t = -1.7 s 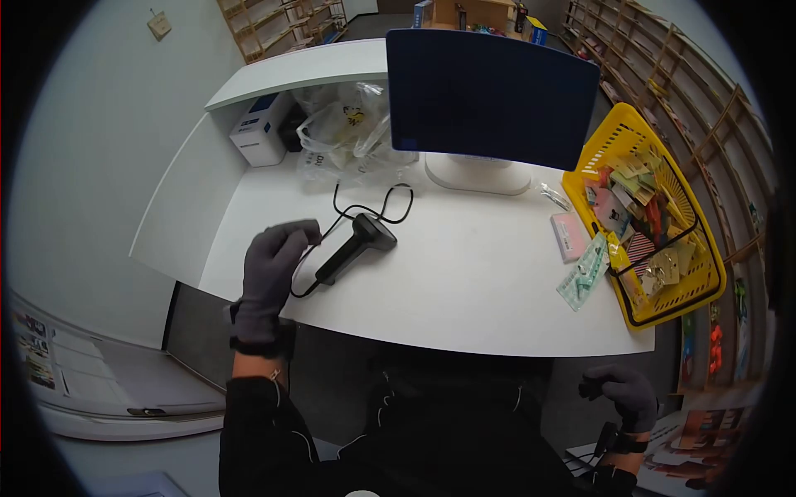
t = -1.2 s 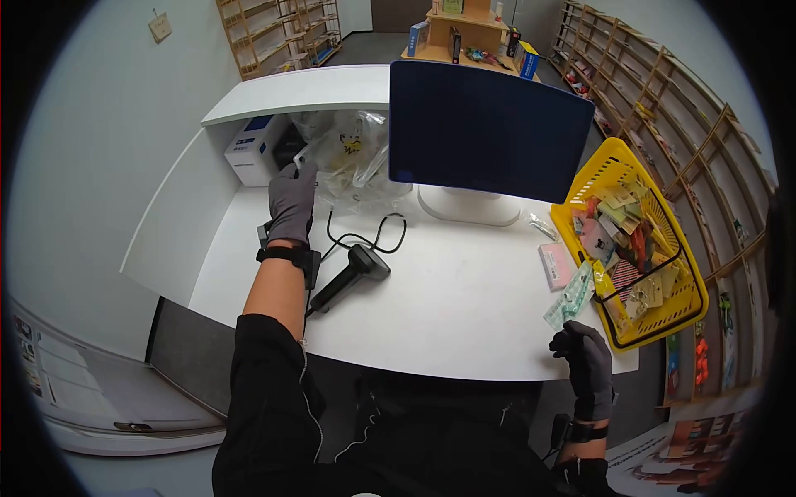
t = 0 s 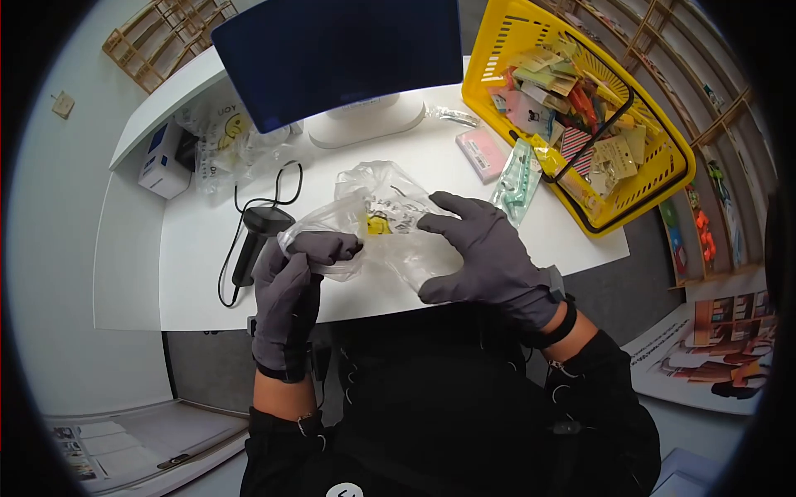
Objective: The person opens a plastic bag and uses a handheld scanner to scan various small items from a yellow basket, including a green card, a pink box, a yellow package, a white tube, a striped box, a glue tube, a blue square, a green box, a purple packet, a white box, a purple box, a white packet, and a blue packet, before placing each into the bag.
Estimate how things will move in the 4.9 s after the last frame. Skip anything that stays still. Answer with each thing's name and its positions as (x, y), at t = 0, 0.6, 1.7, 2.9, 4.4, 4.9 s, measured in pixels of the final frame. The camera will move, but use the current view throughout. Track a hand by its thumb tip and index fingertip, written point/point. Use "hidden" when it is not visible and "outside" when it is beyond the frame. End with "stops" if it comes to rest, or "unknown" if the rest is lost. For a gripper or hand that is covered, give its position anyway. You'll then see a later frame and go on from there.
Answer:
clear plastic bag with smiley face: (379, 224) (368, 213) (361, 196) (336, 186) stops
left hand: (297, 260)/(317, 235) (282, 259)/(300, 240) (337, 248)/(325, 240) (538, 316)/(547, 298) (547, 317)/(541, 308) (546, 313)/(542, 307)
right hand: (428, 288)/(429, 225) (456, 242)/(458, 235) (455, 222)/(448, 210) (423, 268)/(428, 263) (417, 254)/(417, 247) (401, 238)/(400, 230)

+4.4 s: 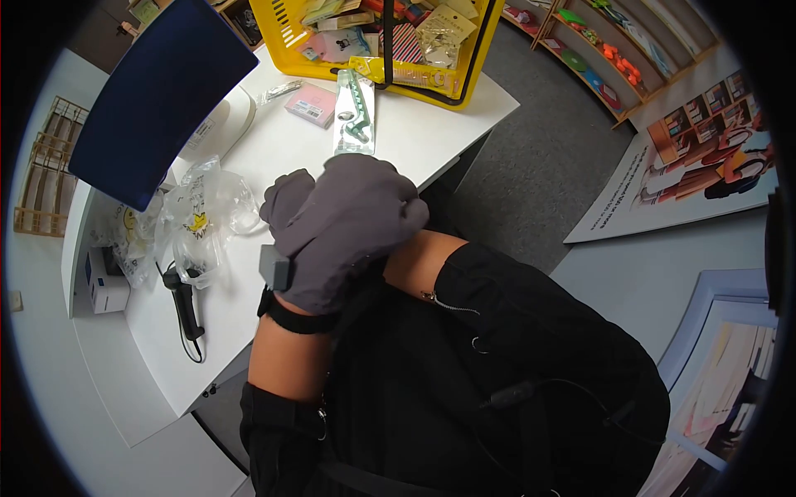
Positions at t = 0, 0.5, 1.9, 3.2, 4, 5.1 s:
clear plastic bag with smiley face: (209, 217) (209, 217) (209, 217) (224, 208) (259, 200) (259, 247)
left hand: (412, 209)/(406, 204) (421, 206)/(415, 202) (248, 252)/(231, 220) (166, 269)/(179, 265) (177, 267)/(183, 271) (203, 223)/(209, 233)
right hand: (303, 225)/(301, 219) (281, 220)/(278, 214) (299, 197)/(301, 189) (269, 182)/(277, 173) (297, 123)/(300, 125) (206, 200)/(197, 189)

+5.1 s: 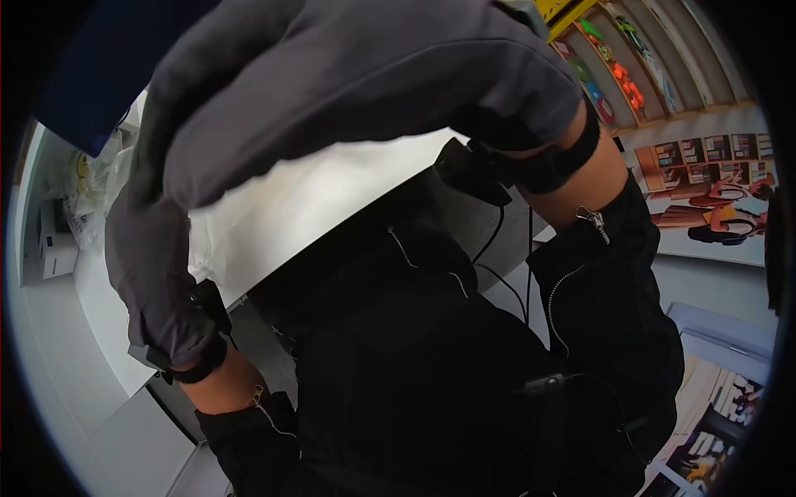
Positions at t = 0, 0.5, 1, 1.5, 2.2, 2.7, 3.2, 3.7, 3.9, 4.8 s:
clear plastic bag with smiley face: (230, 211) (234, 177) (241, 169) (215, 123) (215, 128) (207, 151) stops
black handheld barcode scanner: (111, 261) (111, 261) (111, 261) (111, 261) (111, 261) (120, 253) (127, 248) (112, 295) (124, 336) (201, 261)
green carded blister pack: (358, 31) (358, 31) (358, 31) (358, 31) (358, 31) (358, 31) (369, 56) (360, 73) (377, 63) (276, 187)
left hand: (166, 179)/(171, 192) (171, 207)/(184, 202) (166, 204)/(179, 201) (211, 186)/(202, 160) (234, 175)/(212, 134) (102, 271)/(85, 233) (142, 258)/(128, 255) (123, 313)/(123, 308) (148, 338)/(138, 322) (218, 290)/(197, 270)
right hand: (182, 153)/(166, 131) (299, 141)/(253, 107) (331, 148)/(233, 101) (259, 159)/(242, 124) (263, 158)/(237, 114) (254, 105)/(226, 81) (363, 109)/(366, 61) (392, 100)/(375, 50) (414, 86)/(387, 43) (284, 204)/(241, 182)

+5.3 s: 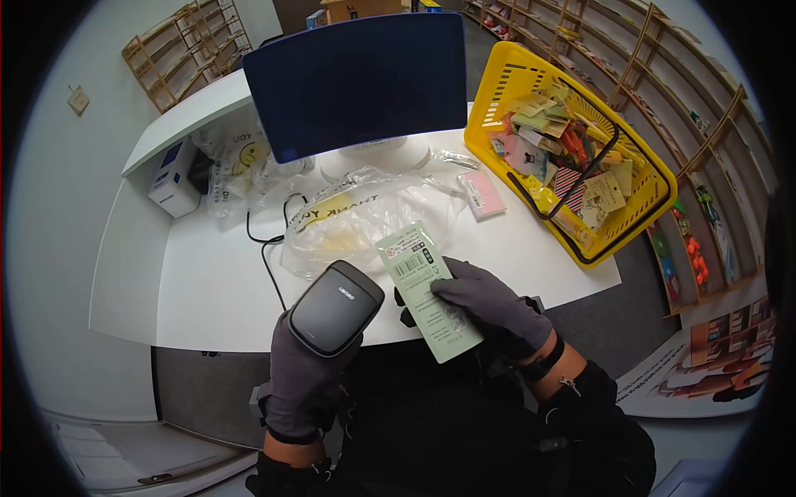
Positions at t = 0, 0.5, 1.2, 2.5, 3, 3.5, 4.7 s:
black handheld barcode scanner: (336, 309) (263, 309) (274, 314) (282, 313) (289, 313) (310, 322) (352, 327)
green carded blister pack: (429, 292) (409, 249) (370, 221) (363, 229) stops
small pink box: (481, 195) (481, 195) (481, 195) (475, 198) (492, 203) (495, 219) (437, 281)
left hand: (355, 332)/(345, 311) (287, 326)/(278, 316) (295, 333)/(283, 317) (308, 333)/(296, 315) (315, 333)/(297, 311) (335, 339)/(318, 318) (371, 346)/(354, 328)
right hand: (433, 288)/(412, 272) (416, 233)/(386, 243) (395, 221)/(370, 228) (477, 218)/(494, 175) (493, 229)/(515, 179) (497, 256)/(511, 196) (454, 293)/(429, 264)

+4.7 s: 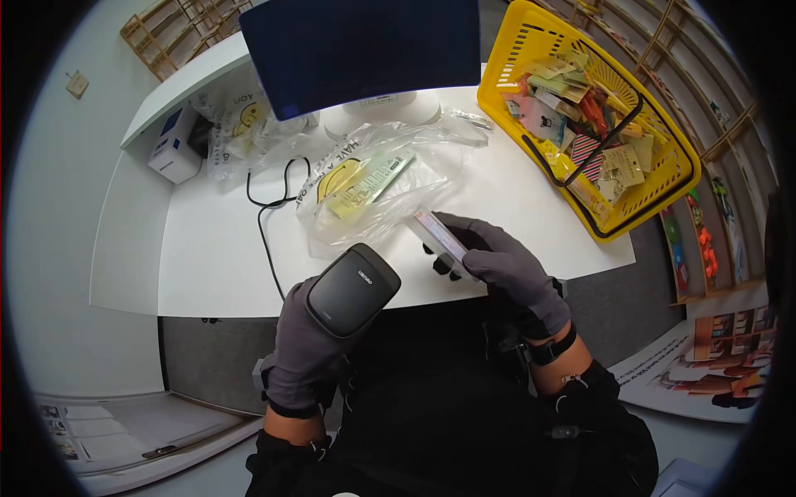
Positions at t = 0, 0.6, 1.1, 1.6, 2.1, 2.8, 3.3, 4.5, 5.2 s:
black handheld barcode scanner: (352, 291) (329, 295) (301, 283) (303, 282) (307, 283) (322, 288) (333, 285) (367, 298) (344, 302)
small pink box: (444, 244) (382, 162) (404, 173) stops
long yellow package: (577, 184) (577, 184) (577, 184) (568, 171) (561, 170) (585, 176) (569, 240) (425, 256) (379, 172)
left hand: (371, 312)/(354, 292) (352, 316)/(340, 299) (324, 302)/(312, 283) (325, 302)/(313, 280) (329, 306)/(314, 276) (342, 305)/(332, 288) (348, 307)/(342, 289) (376, 321)/(360, 298) (363, 324)/(348, 309)
right hand: (462, 257)/(436, 225) (384, 175)/(393, 139) (468, 183)/(460, 150) (596, 185)/(607, 163) (577, 202)/(591, 172) (582, 197)/(592, 195) (574, 255)/(578, 204) (431, 281)/(416, 245) (416, 162)/(399, 153)

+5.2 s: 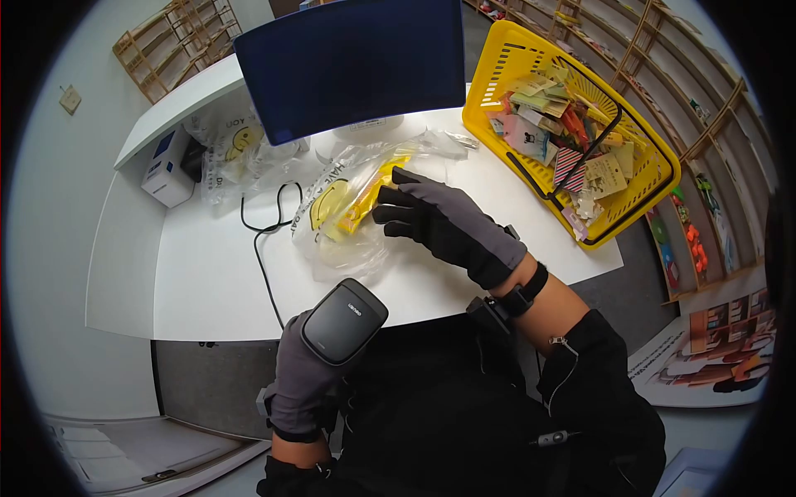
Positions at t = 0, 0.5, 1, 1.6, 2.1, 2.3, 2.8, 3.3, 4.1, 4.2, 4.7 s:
black handheld barcode scanner: (343, 322) (344, 314) (324, 325) (330, 321) (342, 316) (341, 317) (347, 315) (348, 318) (369, 305) (356, 300) (332, 312)
small clear packet with silver item: (460, 140) (460, 140) (447, 137) (454, 155) (459, 196) (463, 198) (467, 224) (467, 227) (407, 334) (397, 344) (377, 371)
left hand: (363, 342)/(347, 328) (362, 335)/(349, 316) (345, 341)/(333, 323) (352, 338)/(339, 321) (362, 334)/(345, 317) (362, 334)/(347, 317) (368, 336)/(352, 318) (367, 336)/(346, 318) (377, 326)/(358, 308) (371, 328)/(353, 311) (352, 332)/(337, 315)
right hand: (408, 185)/(390, 176) (489, 160)/(483, 145) (463, 148)/(457, 126) (471, 162)/(471, 157) (476, 211)/(478, 211) (477, 213)/(480, 213) (485, 233)/(482, 228) (485, 236)/(485, 236) (432, 275)/(427, 266) (431, 277)/(425, 267) (407, 368)/(387, 360)

